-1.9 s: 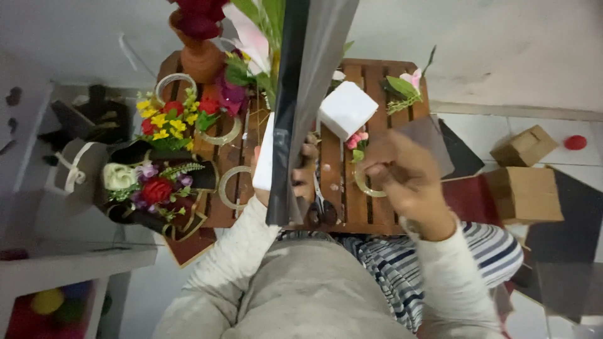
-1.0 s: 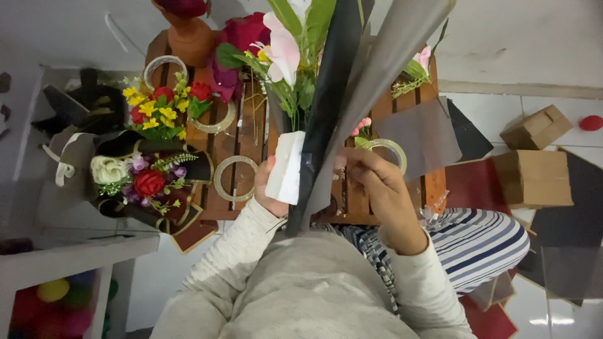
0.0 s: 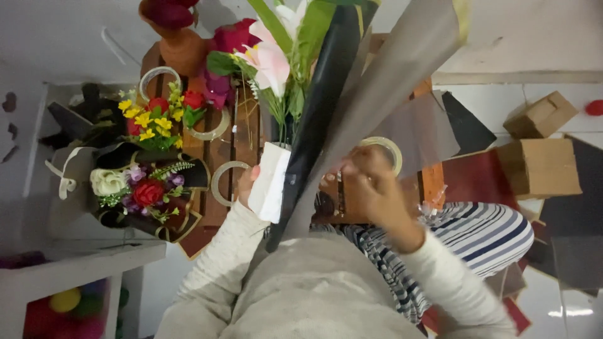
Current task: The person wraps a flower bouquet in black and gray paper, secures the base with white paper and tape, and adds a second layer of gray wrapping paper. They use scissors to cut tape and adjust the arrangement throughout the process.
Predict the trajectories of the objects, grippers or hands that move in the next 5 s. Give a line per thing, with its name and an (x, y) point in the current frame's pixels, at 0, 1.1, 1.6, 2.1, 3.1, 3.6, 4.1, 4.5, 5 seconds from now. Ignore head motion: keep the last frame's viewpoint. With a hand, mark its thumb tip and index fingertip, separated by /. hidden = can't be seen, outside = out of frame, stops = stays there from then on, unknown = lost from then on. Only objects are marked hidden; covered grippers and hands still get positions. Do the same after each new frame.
pink lily bouquet with white base and black-gray wrapping: (311, 104) (307, 110) (307, 120) (306, 121) (302, 126) (299, 120) (282, 111) (284, 110) (284, 116)
left hand: (255, 167)/(284, 166) (258, 172)/(288, 171) (280, 191)/(298, 170) (270, 184)/(296, 175) (287, 198)/(289, 165) (279, 189)/(294, 163) (281, 183)/(273, 158) (299, 188)/(284, 157) (304, 182)/(278, 144)
right hand: (346, 165)/(337, 172) (334, 194)/(385, 148) (328, 188)/(385, 122) (346, 187)/(409, 112) (317, 184)/(352, 174) (355, 182)/(363, 154) (322, 181)/(331, 190) (317, 180)/(320, 192) (320, 178)/(331, 150)

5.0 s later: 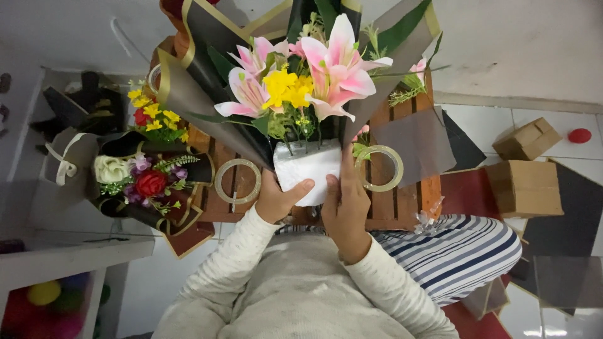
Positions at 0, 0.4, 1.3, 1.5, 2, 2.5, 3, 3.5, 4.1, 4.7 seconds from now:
pink lily bouquet with white base and black-gray wrapping: (301, 113) (305, 112) (327, 119) (341, 121) (358, 113) (359, 105) (335, 108) (336, 111) (349, 105) (361, 120)
left hand: (313, 179)/(290, 141) (318, 177)/(294, 140) (328, 187)/(312, 143) (337, 191)/(311, 141) (341, 188)/(307, 146) (339, 170)/(312, 131) (321, 183)/(302, 131) (327, 180)/(300, 131) (307, 158)/(306, 155) (332, 166)/(322, 165)
right hand: (332, 175)/(347, 148) (327, 171)/(329, 144) (329, 185)/(355, 145) (335, 181)/(346, 155) (347, 168)/(374, 143) (334, 176)/(379, 137) (324, 189)/(377, 129) (338, 175)/(357, 142) (323, 171)/(359, 138) (349, 158)/(373, 146)

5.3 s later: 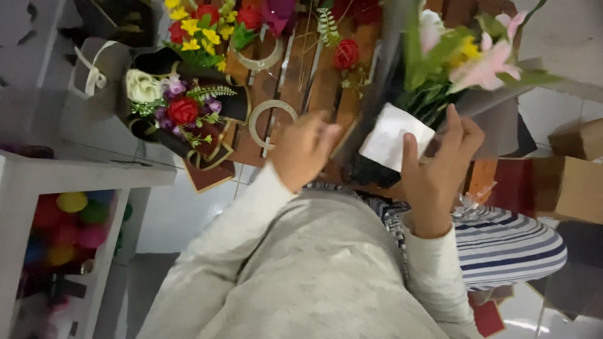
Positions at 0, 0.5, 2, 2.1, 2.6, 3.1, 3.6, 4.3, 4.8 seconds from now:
clear tape roll: (273, 125) (284, 129) (336, 150) (334, 150) (335, 150) (332, 151) (332, 150) (322, 145) (275, 166)
left hand: (343, 126)/(333, 126) (293, 150)/(293, 141) (323, 177)/(340, 179) (322, 177)/(339, 179) (323, 178)/(338, 180) (319, 176)/(338, 180) (321, 174)/(339, 179) (317, 177)/(327, 172) (277, 188)/(283, 181)
right hand: (408, 131)/(451, 106) (338, 164)/(332, 149) (353, 186)/(340, 164) (366, 179)/(338, 157) (349, 184)/(336, 160) (356, 176)/(337, 156) (362, 175)/(337, 157) (359, 165)/(343, 141) (300, 157)/(301, 160)

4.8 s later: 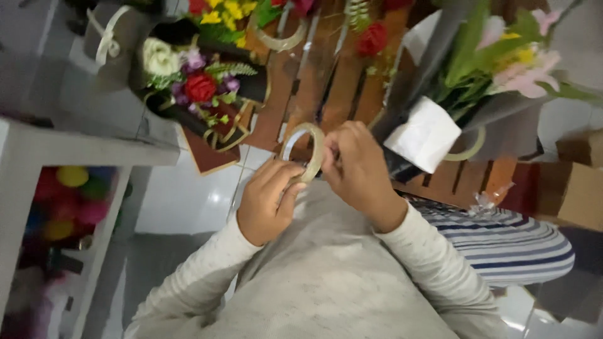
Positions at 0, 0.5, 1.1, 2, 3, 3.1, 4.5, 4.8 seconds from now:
clear tape roll: (302, 153) (259, 183) (259, 187) (257, 181) (255, 192) (254, 192) (269, 103) (289, 83)
black-handled scissors: hidden hidden hidden (320, 145) (288, 183) (288, 182) (333, 94) (333, 94)
left hand: (303, 177)/(308, 170) (264, 175)/(256, 182) (258, 177)/(256, 185) (255, 180)/(259, 171) (256, 183)/(263, 177) (256, 182)/(262, 177) (274, 86)/(260, 109) (297, 79)/(277, 96)
right hand: (328, 146)/(329, 149) (275, 137)/(276, 141) (327, 191)/(353, 165) (309, 172)/(317, 173) (293, 193)/(291, 184) (291, 190)/(289, 183) (274, 137)/(272, 137) (280, 155)/(279, 153)

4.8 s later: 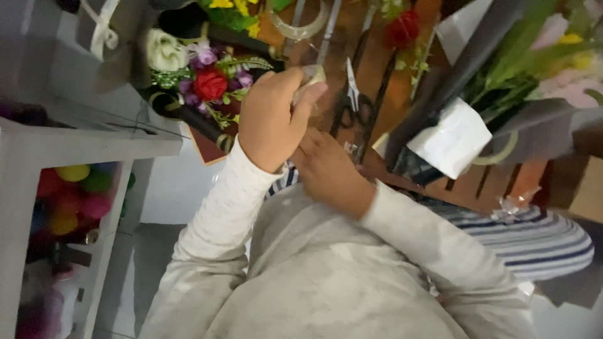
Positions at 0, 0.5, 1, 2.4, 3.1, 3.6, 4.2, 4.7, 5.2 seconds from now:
pink lily bouquet with white base and black-gray wrapping: (499, 85) (499, 85) (491, 85) (552, 53) outside outside (431, 17) (436, 19) (428, 19)
left hand: (324, 86)/(299, 103) (393, 116)/(391, 90) (465, 132)/(449, 87) (476, 166)/(489, 84) (452, 120)/(518, 133) (440, 142)/(474, 152) (442, 158)/(475, 174) (455, 167)/(495, 192) (429, 86)/(420, 139)
right hand: (297, 161)/(296, 158) (548, 174)/outside (494, 137)/(572, 136) (530, 170)/outside outside outside (555, 143)/outside (593, 138)/outside (454, 184)/(490, 119)

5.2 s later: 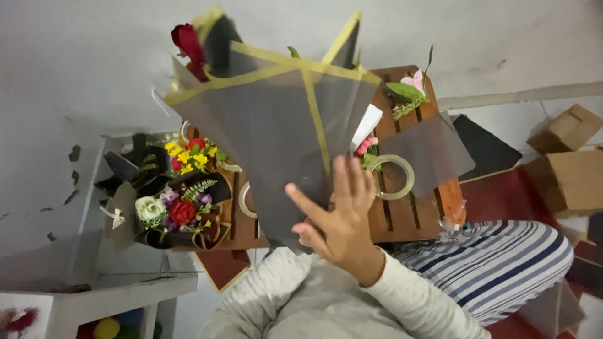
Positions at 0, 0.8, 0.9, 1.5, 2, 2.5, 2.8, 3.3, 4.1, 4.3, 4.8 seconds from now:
pink lily bouquet with white base and black-gray wrapping: (287, 139) (329, 125) (339, 121) (366, 133) (358, 137) (358, 130) (354, 132) (367, 132) (360, 132) (361, 136) (355, 143)
left hand: (315, 170)/(314, 204) (300, 182)/(301, 158) (306, 186)/(288, 157) (330, 192)/(314, 157) (335, 197)/(321, 159) (328, 196)/(329, 175) (340, 192)/(320, 165) (353, 198)/(328, 167) (329, 206)/(316, 180) (331, 205)/(316, 181) (323, 189)/(313, 172)
right hand: (298, 225)/(291, 184) (343, 205)/(356, 160) (333, 207)/(357, 158) (352, 204)/(372, 167) (352, 211)/(371, 174) (347, 200)/(377, 166) (349, 194)/(384, 167) (359, 200)/(370, 170) (346, 199)/(364, 168) (348, 200)/(365, 171) (353, 205)/(368, 169)

